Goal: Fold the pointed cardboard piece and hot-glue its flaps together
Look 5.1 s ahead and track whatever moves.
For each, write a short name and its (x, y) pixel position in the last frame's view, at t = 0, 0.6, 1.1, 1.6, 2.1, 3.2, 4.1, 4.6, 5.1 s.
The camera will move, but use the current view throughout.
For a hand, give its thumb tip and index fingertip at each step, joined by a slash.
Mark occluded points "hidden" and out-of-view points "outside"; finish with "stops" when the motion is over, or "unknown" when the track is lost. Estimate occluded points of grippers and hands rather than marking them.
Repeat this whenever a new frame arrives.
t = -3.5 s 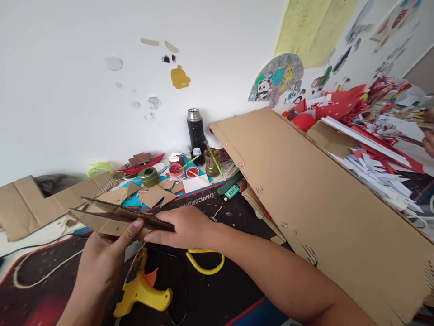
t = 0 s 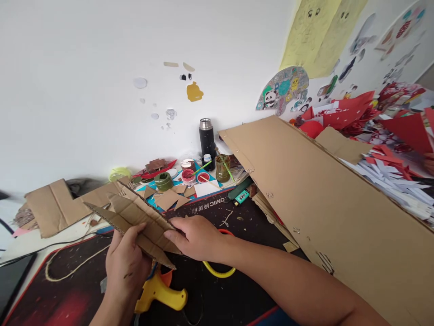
pointed folded cardboard piece: (136, 223) (135, 224) (137, 223) (138, 219) (137, 219) (137, 216) (135, 216) (128, 218) (120, 216)
left hand: (151, 230)/(144, 223) (100, 219)/(139, 202) (109, 213)/(139, 203) (132, 214)/(144, 205) (136, 214)/(144, 203) unknown
right hand: (163, 235)/(173, 239) (158, 237)/(166, 238) (150, 257)/(163, 228) (152, 253)/(163, 229) (155, 246)/(163, 229) (154, 245)/(165, 233) (154, 243)/(163, 230) (161, 227)/(161, 226) (161, 226)/(165, 225)

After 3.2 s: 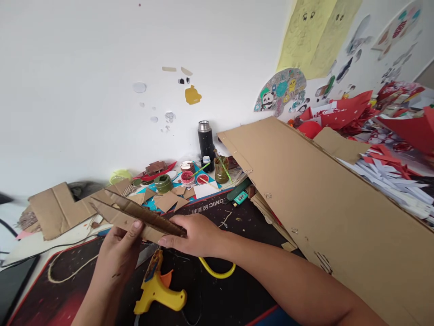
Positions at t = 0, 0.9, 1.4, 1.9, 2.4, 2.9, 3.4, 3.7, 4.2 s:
pointed folded cardboard piece: (137, 218) (135, 218) (128, 220) (120, 218) (120, 219) (130, 217) (131, 217) stops
right hand: (153, 247)/(165, 235) (153, 245)/(162, 232) (160, 229)/(161, 227) (160, 227)/(164, 227) (163, 225)/(168, 229) (166, 224)/(168, 227) (169, 227)/(167, 232) (163, 225)/(164, 221) (156, 241)/(161, 232)

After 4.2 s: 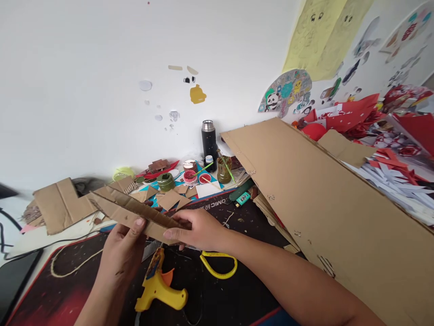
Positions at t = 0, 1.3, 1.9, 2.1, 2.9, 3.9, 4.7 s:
pointed folded cardboard piece: (138, 215) (147, 225) (153, 228) (153, 225) (151, 222) stops
left hand: (146, 215)/(151, 207) (131, 211)/(145, 202) (145, 213)/(153, 208) (145, 217)/(160, 204) (151, 219)/(163, 205) (158, 217)/(164, 209) (146, 214)/(152, 209)
right hand: (159, 238)/(163, 230) (158, 242)/(166, 235) (153, 246)/(169, 243) (156, 241)/(166, 238) (158, 235)/(165, 233) (158, 240)/(161, 228) (159, 235)/(165, 233)

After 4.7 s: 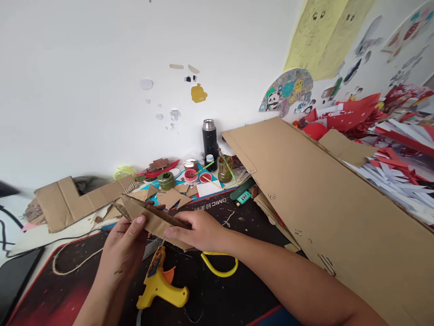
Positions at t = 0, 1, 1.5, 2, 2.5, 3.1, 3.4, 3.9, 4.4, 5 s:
pointed folded cardboard piece: (153, 220) (155, 225) (160, 226) (154, 217) (156, 216) (155, 217) (154, 217) (153, 216) (156, 219) (158, 216)
left hand: (147, 212)/(153, 208) (147, 208)/(152, 206) (162, 213)/(164, 211) (159, 212)/(164, 208) (154, 213)/(164, 204) (155, 212)/(161, 207) (149, 211)/(155, 206) (146, 211)/(157, 202) (153, 210)/(160, 205) (165, 214)/(168, 205)
right hand: (161, 234)/(166, 232) (156, 244)/(164, 231) (160, 236)/(163, 233) (161, 233)/(162, 229) (160, 232)/(163, 228) (159, 234)/(164, 229) (158, 238)/(161, 228) (159, 238)/(161, 226) (159, 239)/(163, 228) (160, 235)/(162, 223)

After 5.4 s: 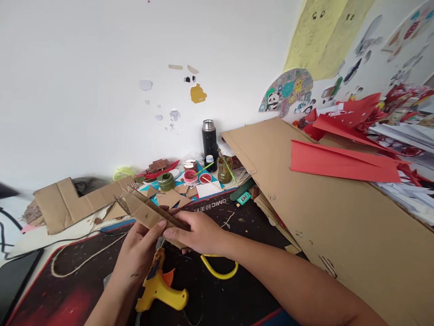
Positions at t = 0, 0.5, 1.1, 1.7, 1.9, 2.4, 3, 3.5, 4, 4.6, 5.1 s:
pointed folded cardboard piece: (156, 216) (155, 221) (151, 225) (155, 224) (156, 217) (155, 217) (160, 221) (167, 213) (177, 216) stops
left hand: (168, 217)/(168, 205) (151, 210)/(156, 207) (144, 207)/(149, 206) (155, 211)/(158, 210) (160, 213)/(164, 208) (154, 212)/(162, 205) (153, 218)/(168, 207) (176, 223)/(172, 215) (167, 225)/(172, 219) (168, 225)/(173, 222) (169, 225)/(172, 227)
right hand: (159, 236)/(161, 224) (157, 241)/(164, 231) (156, 245)/(166, 238) (157, 241)/(164, 232) (159, 239)/(163, 226) (159, 234)/(162, 228) (166, 227)/(170, 233) (176, 220)/(183, 226) (176, 216)/(183, 222) stops

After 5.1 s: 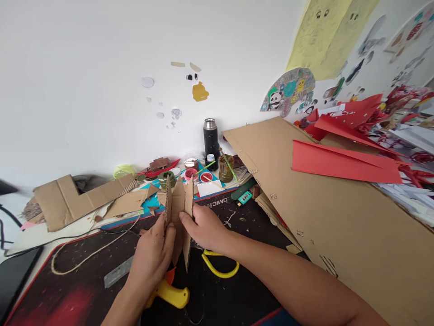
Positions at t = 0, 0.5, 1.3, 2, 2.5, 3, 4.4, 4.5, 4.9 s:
pointed folded cardboard piece: (178, 217) (177, 224) (176, 236) (179, 228) stops
right hand: (178, 214)/(182, 220) (174, 206)/(176, 218) (180, 202)/(173, 210) (185, 195)/(177, 207) (183, 197)/(176, 207) (180, 201)/(174, 209) (174, 210)/(171, 213) stops

